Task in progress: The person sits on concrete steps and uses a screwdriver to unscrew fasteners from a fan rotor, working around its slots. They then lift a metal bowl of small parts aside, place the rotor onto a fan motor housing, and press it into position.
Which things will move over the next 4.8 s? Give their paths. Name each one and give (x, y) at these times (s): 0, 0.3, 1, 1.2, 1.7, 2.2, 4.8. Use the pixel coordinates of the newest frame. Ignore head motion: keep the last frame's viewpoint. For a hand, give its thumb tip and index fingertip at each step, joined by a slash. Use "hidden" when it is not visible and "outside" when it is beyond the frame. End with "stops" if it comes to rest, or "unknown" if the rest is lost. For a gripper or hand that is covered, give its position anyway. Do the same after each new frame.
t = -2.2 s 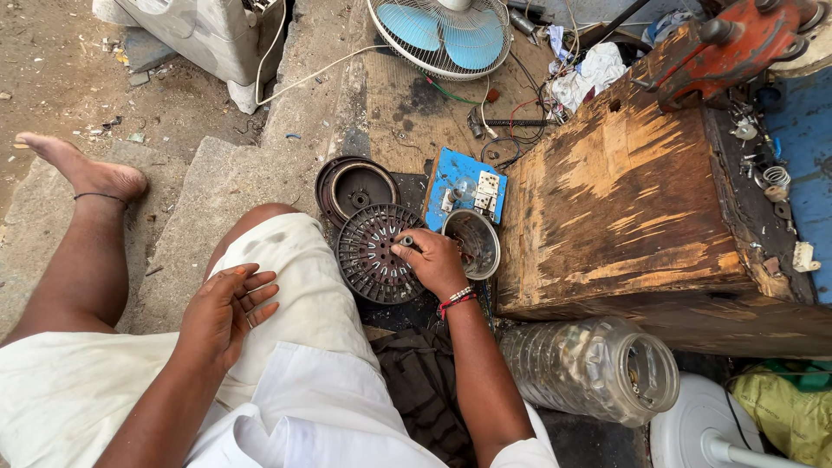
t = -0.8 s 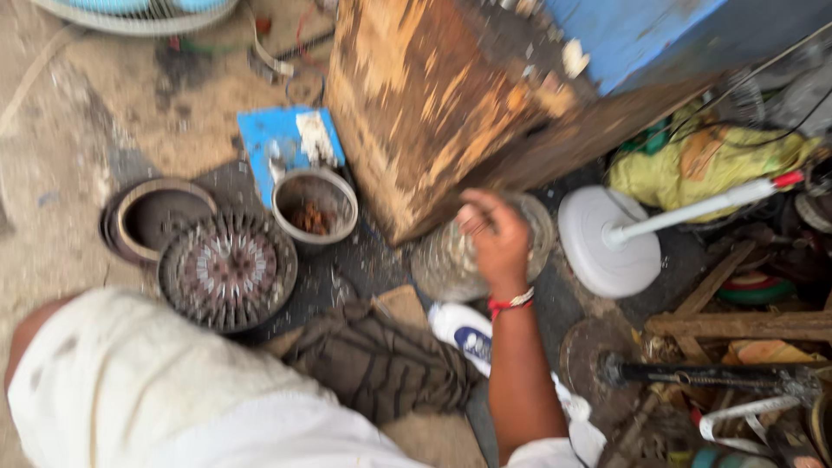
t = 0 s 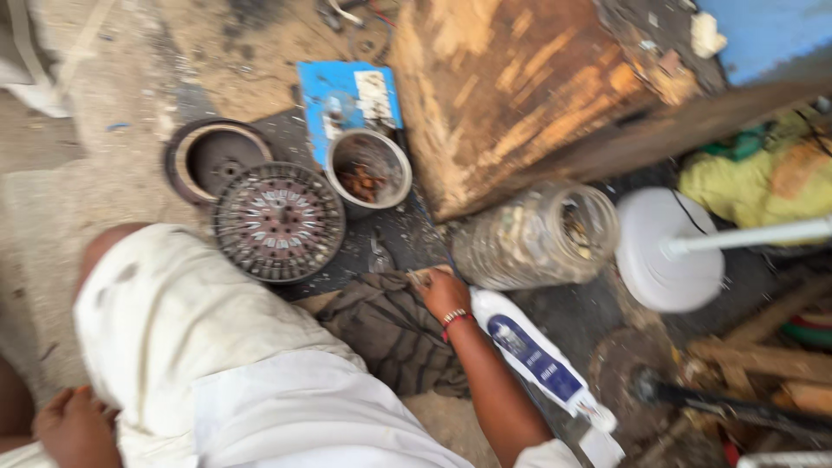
green-handled screwdriver: hidden (430, 268) (297, 311) (285, 313) (319, 292) (385, 224) hidden
round slotted fan rotor: (278, 222) (278, 222) (278, 222) (278, 222) (278, 222) (278, 222) (228, 193)
left hand: (81, 372)/(66, 370) (79, 375)/(62, 376) (270, 321)/(271, 310) (244, 322)/(251, 319) (207, 302)/(216, 304) (264, 242)/(263, 240) (215, 222)/(147, 165)
right hand: (417, 285)/(427, 279) (426, 273)/(435, 271) (270, 327)/(272, 318) (268, 331)/(267, 317) (371, 298)/(355, 274) (407, 224)/(401, 211) (254, 158)/(257, 154)

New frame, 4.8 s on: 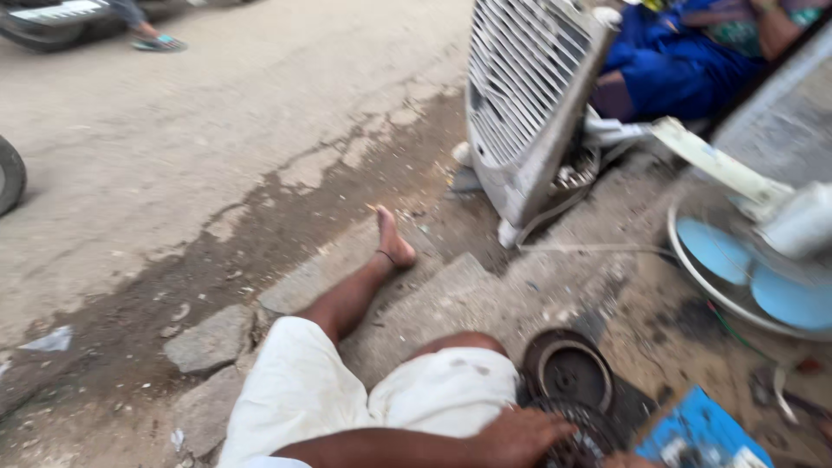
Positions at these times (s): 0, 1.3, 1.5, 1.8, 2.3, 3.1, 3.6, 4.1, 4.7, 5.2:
round slotted fan rotor: (572, 438) (567, 466) (567, 467) outside stops
left hand: (537, 435)/(554, 366) outside/(561, 429) outside/(561, 428) outside/(563, 430) outside/(563, 431) outside/(565, 428) outside/(571, 422) outside/(583, 426) outside/(574, 422) outside/(573, 423)
right hand: (615, 444)/(618, 442) outside outside outside outside outside outside outside outside outside

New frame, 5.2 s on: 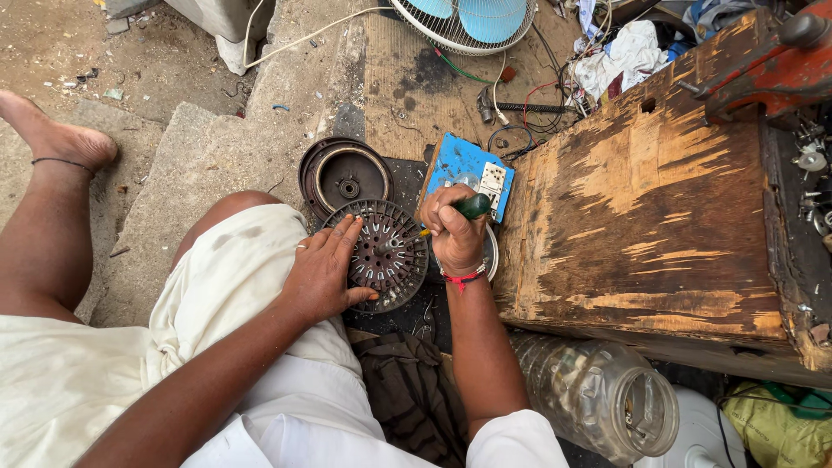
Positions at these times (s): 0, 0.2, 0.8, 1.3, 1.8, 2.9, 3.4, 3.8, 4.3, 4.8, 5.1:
green-handled screwdriver: (454, 217) (451, 218) (430, 221) (420, 216) (459, 208) (426, 204) (435, 205) (421, 211) (423, 218) (443, 205) (464, 204)
right hand: (447, 211)/(440, 212) (443, 212)/(436, 213) (416, 225)/(410, 223) (403, 224)/(405, 225) (453, 207)/(452, 204) (426, 187)/(416, 183) (423, 185)/(422, 195) (401, 206)/(405, 213) (404, 225)/(412, 227) (440, 200)/(445, 210) (481, 191)/(469, 198)

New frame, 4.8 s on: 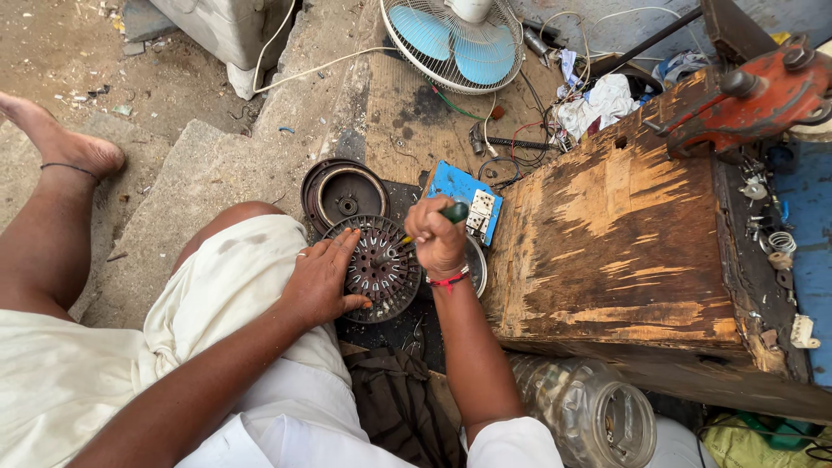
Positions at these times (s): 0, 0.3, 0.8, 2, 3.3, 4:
green-handled screwdriver: (435, 222) (455, 221) (436, 216) (418, 215) (420, 226) (429, 225)
right hand: (433, 217)/(437, 227) (471, 209)/(459, 216) (443, 210)/(436, 216) (419, 206)/(418, 215) (425, 230)/(420, 235) (450, 230)/(439, 233)

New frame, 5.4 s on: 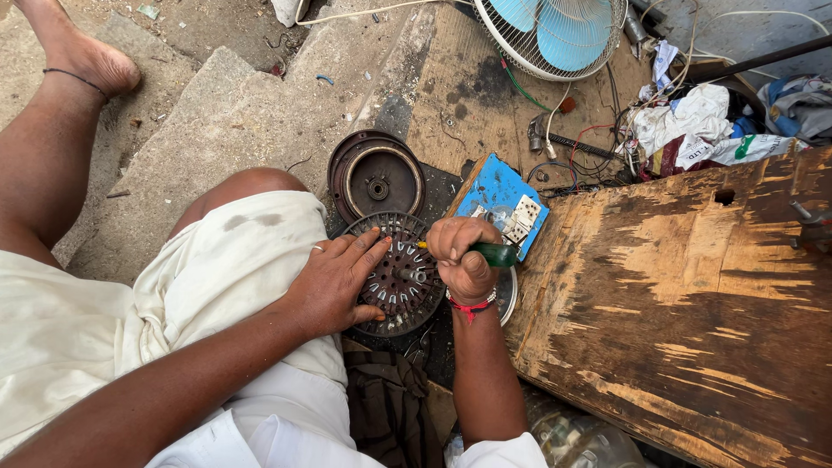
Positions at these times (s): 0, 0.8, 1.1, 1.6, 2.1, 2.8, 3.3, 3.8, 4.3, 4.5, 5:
green-handled screwdriver: (465, 251) (459, 256) (454, 265) (462, 257) (466, 261) (452, 252) (451, 247) (448, 262) (446, 265) (445, 271) (446, 272)
right hand: (472, 262)/(457, 258) (464, 277)/(450, 265) (460, 295)/(447, 275) (473, 275)/(455, 265) (494, 275)/(464, 262) (458, 269)/(440, 262) (460, 268)/(440, 261) (443, 293)/(432, 278) (445, 300)/(434, 281) (451, 306)/(436, 286) (453, 312)/(437, 286)

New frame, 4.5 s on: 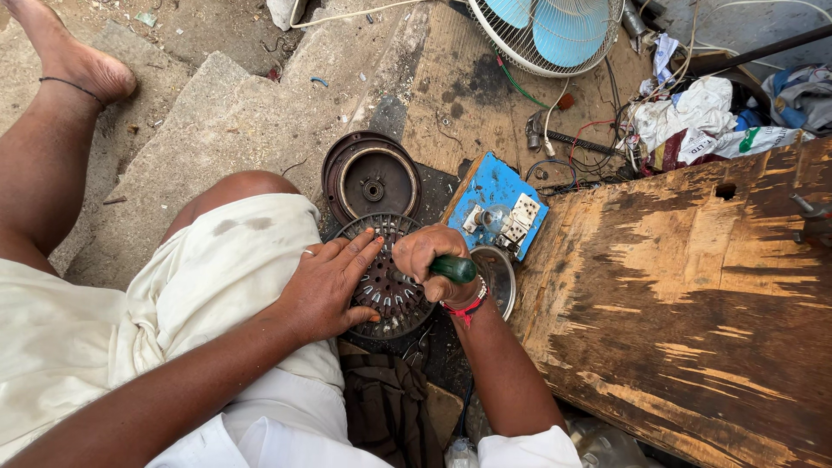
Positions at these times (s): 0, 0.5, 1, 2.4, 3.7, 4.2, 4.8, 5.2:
green-handled screwdriver: (437, 264) (438, 266) (459, 243) (434, 248) (431, 262) (428, 261) (427, 259) (433, 272)
right hand: (441, 299)/(428, 280) (444, 305)/(430, 281) (479, 248)/(456, 240) (451, 221)/(463, 213) (436, 260)/(439, 250) (423, 263)/(426, 256) (420, 244)/(421, 248) (441, 254)/(437, 260)

